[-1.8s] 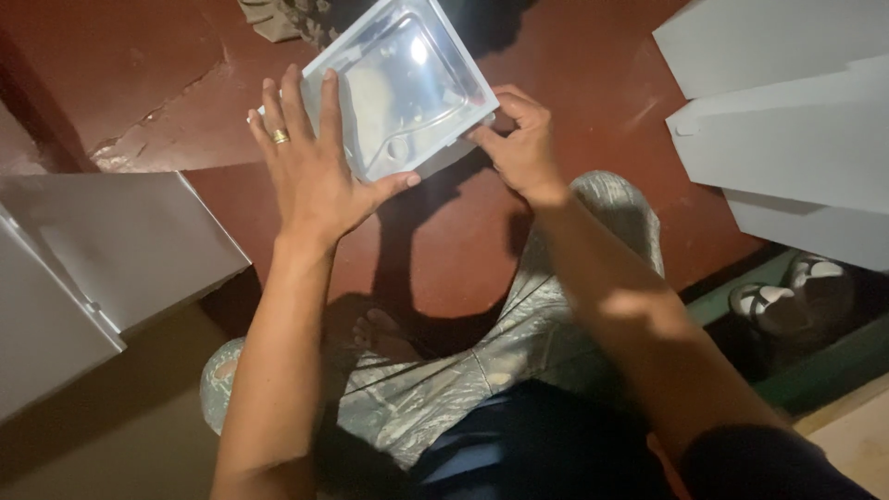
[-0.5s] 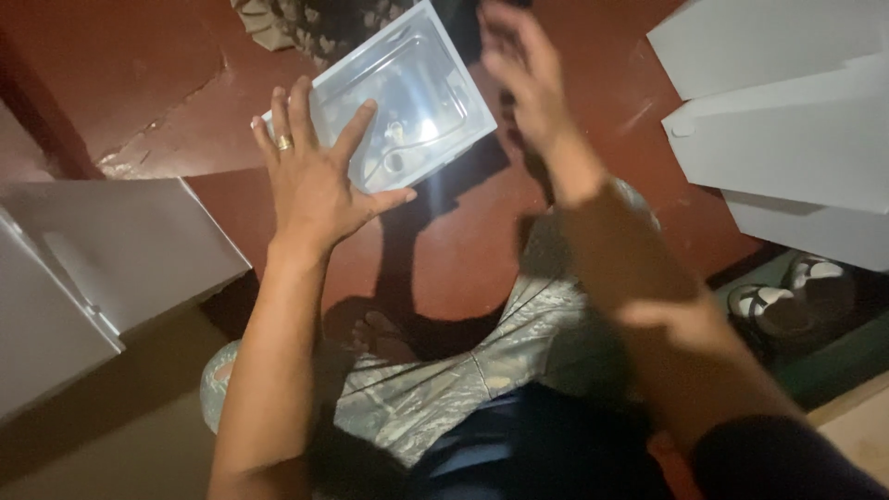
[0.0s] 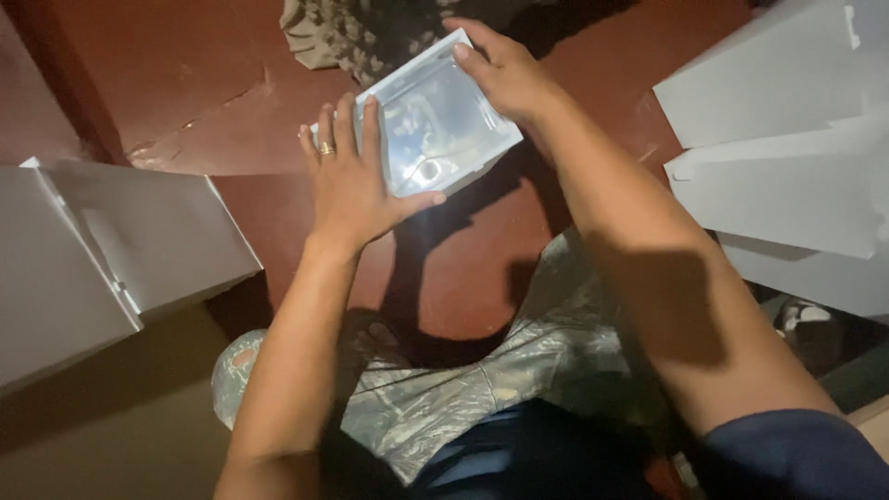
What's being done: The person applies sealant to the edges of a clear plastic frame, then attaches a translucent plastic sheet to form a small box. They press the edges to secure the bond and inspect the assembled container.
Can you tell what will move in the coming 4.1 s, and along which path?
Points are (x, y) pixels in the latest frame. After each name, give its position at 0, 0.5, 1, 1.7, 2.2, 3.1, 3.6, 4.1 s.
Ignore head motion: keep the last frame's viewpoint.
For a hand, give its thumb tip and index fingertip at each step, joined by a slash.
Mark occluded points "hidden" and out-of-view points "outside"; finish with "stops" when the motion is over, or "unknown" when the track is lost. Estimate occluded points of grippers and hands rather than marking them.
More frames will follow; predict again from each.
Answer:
translucent plastic box with white frame and clear door: (424, 122) (467, 184) (490, 178) (476, 196) (474, 199) (470, 203) stops
left hand: (444, 202)/(370, 98) (452, 220)/(390, 172) (444, 202)/(440, 205) (423, 203)/(412, 117) (432, 199)/(411, 120) (412, 202)/(399, 140) (402, 187)/(397, 139) (402, 176)/(399, 141)
right hand: (453, 50)/(446, 20) (456, 92)/(435, 65) (466, 178)/(542, 88) (423, 211)/(490, 86) (438, 219)/(473, 93) (432, 218)/(455, 106) (432, 219)/(440, 124) (431, 222)/(445, 129)

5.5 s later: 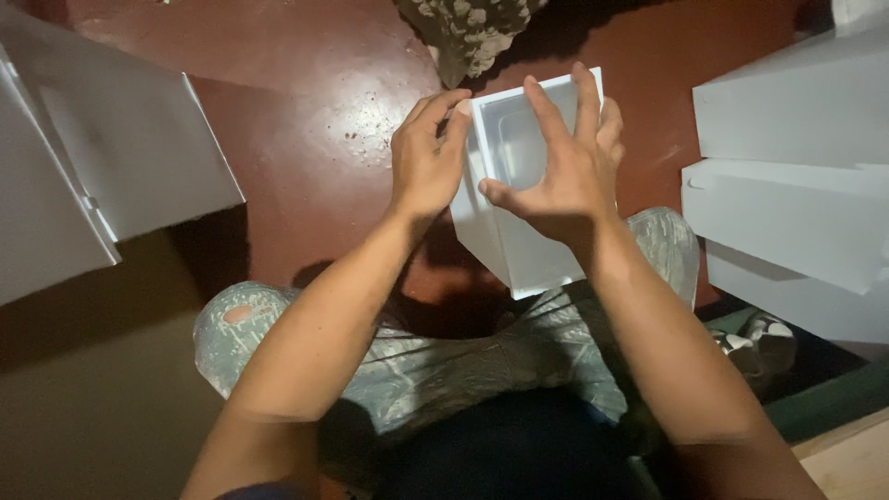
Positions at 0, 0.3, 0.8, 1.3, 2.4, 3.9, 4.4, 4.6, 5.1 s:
translucent plastic box with white frame and clear door: (536, 181) (535, 180) (536, 180) (534, 174) (492, 165) (518, 114) (526, 117) stops
left hand: (466, 108)/(468, 94) (462, 117)/(469, 90) (483, 125)/(468, 74) (474, 125)/(463, 79) (522, 229)/(522, 184) (449, 184)/(413, 41) (469, 192)/(429, 50) (471, 192)/(430, 59) (479, 187)/(421, 70)
right hand: (484, 191)/(531, 85) (480, 193)/(528, 91) (623, 163)/(629, 138) (564, 217)/(583, 193) (532, 149)/(582, 94) (486, 193)/(501, 177) (489, 193)/(510, 178) (489, 195)/(513, 182) (492, 200)/(521, 188)

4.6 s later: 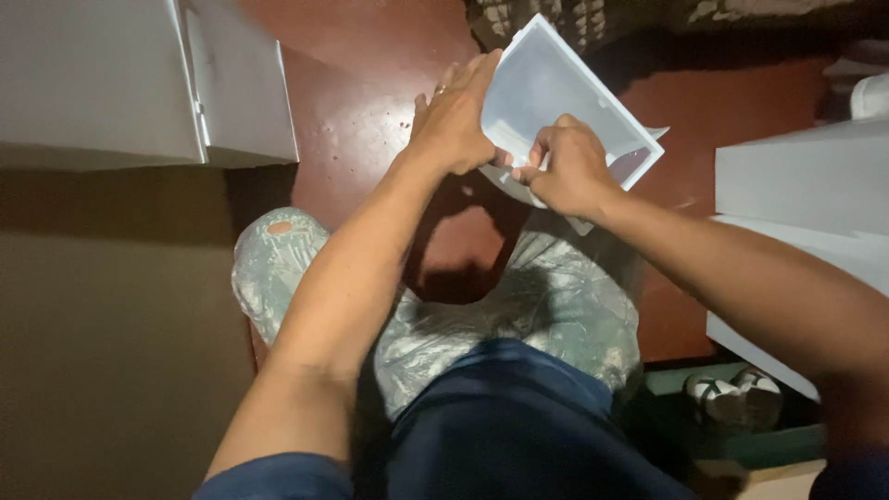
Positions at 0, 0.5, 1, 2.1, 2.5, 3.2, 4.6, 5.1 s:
translucent plastic box with white frame and clear door: (563, 119) (562, 120) (549, 138) (552, 121) (536, 114) (550, 112) (574, 174) (573, 190)
left hand: (502, 171)/(492, 51) (509, 168)/(483, 59) (493, 152)/(486, 62) (512, 186)/(505, 63) (561, 225)/(600, 139) (594, 220)/(603, 113) outside (583, 34)/(594, 27)
right hand: (516, 178)/(539, 170) (518, 182)/(545, 177) (509, 172)/(535, 173) (646, 160)/(661, 115) (620, 151)/(613, 145) (613, 141)/(637, 106) outside (621, 159)/(617, 143)

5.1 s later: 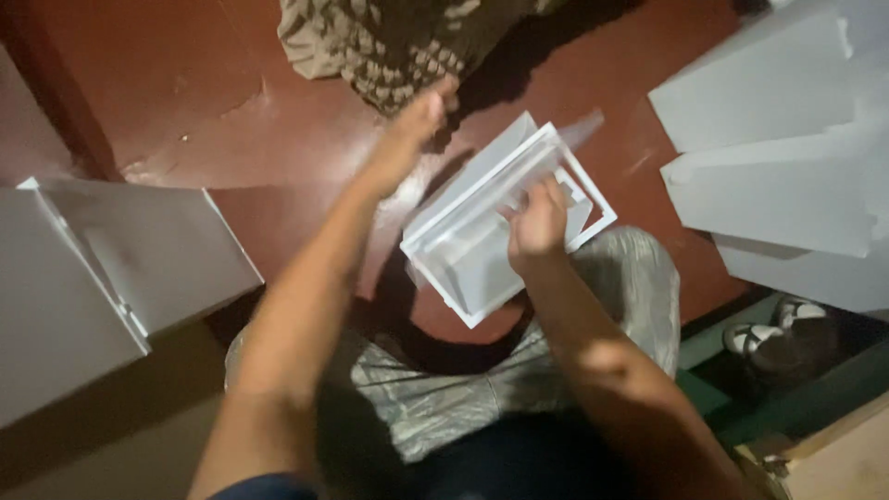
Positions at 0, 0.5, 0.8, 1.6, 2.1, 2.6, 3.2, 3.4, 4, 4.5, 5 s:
translucent plastic box with white frame and clear door: (504, 222) (520, 210) (516, 216) (515, 220) (507, 217) (505, 214) (505, 215) (504, 211) (514, 208) (505, 203) (504, 204)
left hand: (431, 94)/(447, 74) (466, 158)/(455, 125) (496, 147)/(482, 102) (479, 169)/(475, 122) (467, 160)/(469, 120) (464, 159)/(464, 114) (468, 161)/(466, 118) (467, 157)/(465, 114) (486, 160)/(471, 113) (487, 166)/(453, 121) (493, 169)/(468, 152)
right hand: (534, 177)/(527, 159) (555, 139)/(520, 141) (636, 158)/(543, 138) (564, 146)/(511, 128) (551, 135)/(503, 117) (543, 129)/(498, 112) (558, 134)/(497, 104) (555, 126)/(495, 100) (562, 132)/(499, 105) (539, 189)/(489, 149) (542, 186)/(492, 148)

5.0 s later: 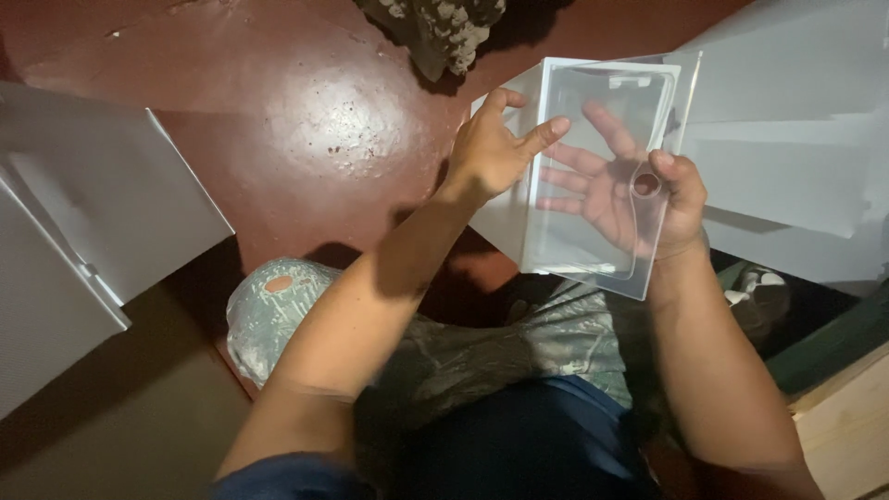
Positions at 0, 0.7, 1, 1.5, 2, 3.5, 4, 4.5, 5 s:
left hand: (567, 127)/(519, 102) (571, 139)/(538, 47) (577, 134)/(551, 51) (570, 127)/(549, 55) (568, 126)/(554, 60) (570, 131)/(562, 102) (569, 126)/(551, 56) (558, 126)/(547, 57) (553, 122)/(543, 58)
right hand: (662, 156)/(583, 103) (743, 125)/(605, 88) (751, 114)/(613, 80) (695, 104)/(601, 55) (680, 107)/(596, 66) (698, 88)/(597, 61) (689, 90)/(599, 51) (726, 86)/(719, 59) (593, 89)/(615, 47)

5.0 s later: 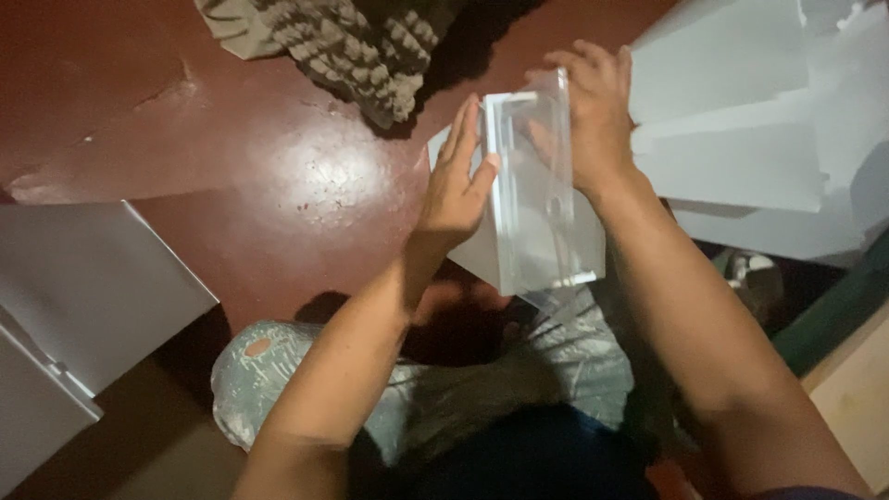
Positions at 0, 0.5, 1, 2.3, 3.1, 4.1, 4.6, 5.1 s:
left hand: (491, 156)/(470, 98) (491, 162)/(469, 99) (494, 160)/(474, 101) (498, 165)/(476, 104) (501, 166)/(485, 137) (498, 159)/(483, 136) (502, 159)/(488, 145) (504, 157)/(476, 94)
right hand: (524, 118)/(535, 77) (520, 107)/(524, 103) (504, 112)/(510, 103) (502, 115)/(518, 104) (503, 114)/(521, 107) (495, 145)/(516, 105) (494, 170)/(506, 92) (509, 109)/(513, 112)

